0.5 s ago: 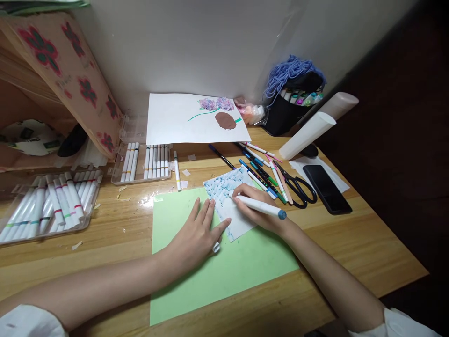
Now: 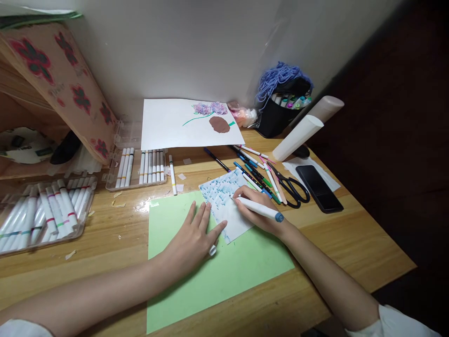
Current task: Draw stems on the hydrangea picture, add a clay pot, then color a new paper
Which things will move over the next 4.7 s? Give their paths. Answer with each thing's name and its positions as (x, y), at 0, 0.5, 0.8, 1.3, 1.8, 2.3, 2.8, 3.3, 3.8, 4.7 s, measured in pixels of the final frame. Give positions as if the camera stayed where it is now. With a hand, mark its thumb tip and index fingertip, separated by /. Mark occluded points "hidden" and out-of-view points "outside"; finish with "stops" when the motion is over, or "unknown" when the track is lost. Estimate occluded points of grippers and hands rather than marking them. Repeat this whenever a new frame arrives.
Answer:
white marker with blue end: (258, 208) (270, 206) (267, 208) (267, 203) (273, 211) (278, 203) (282, 200) (284, 194) (289, 206) (294, 212)
left hand: (216, 246)/(226, 221) (217, 244)/(232, 225) (218, 251)/(231, 227) (216, 247)/(232, 227) (215, 248)/(232, 227) (216, 249)/(232, 227) (215, 248)/(232, 227) (215, 249)/(232, 227) (217, 242)/(237, 227) (216, 242)/(238, 227)
right hand: (236, 203)/(234, 204) (245, 203)/(242, 199) (244, 204)/(244, 206) (244, 198)/(243, 200) (248, 205)/(248, 206) (255, 199)/(256, 202) (260, 196)/(260, 197) (262, 188)/(260, 188) (263, 205)/(260, 201) (268, 207)/(268, 205)

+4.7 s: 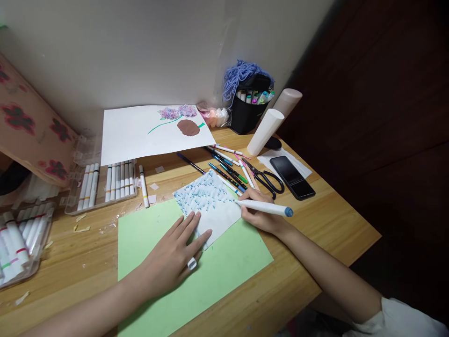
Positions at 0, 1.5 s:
white marker with blue end: (265, 207) (275, 228)
right hand: (242, 205)/(241, 203) (252, 218)/(249, 215)

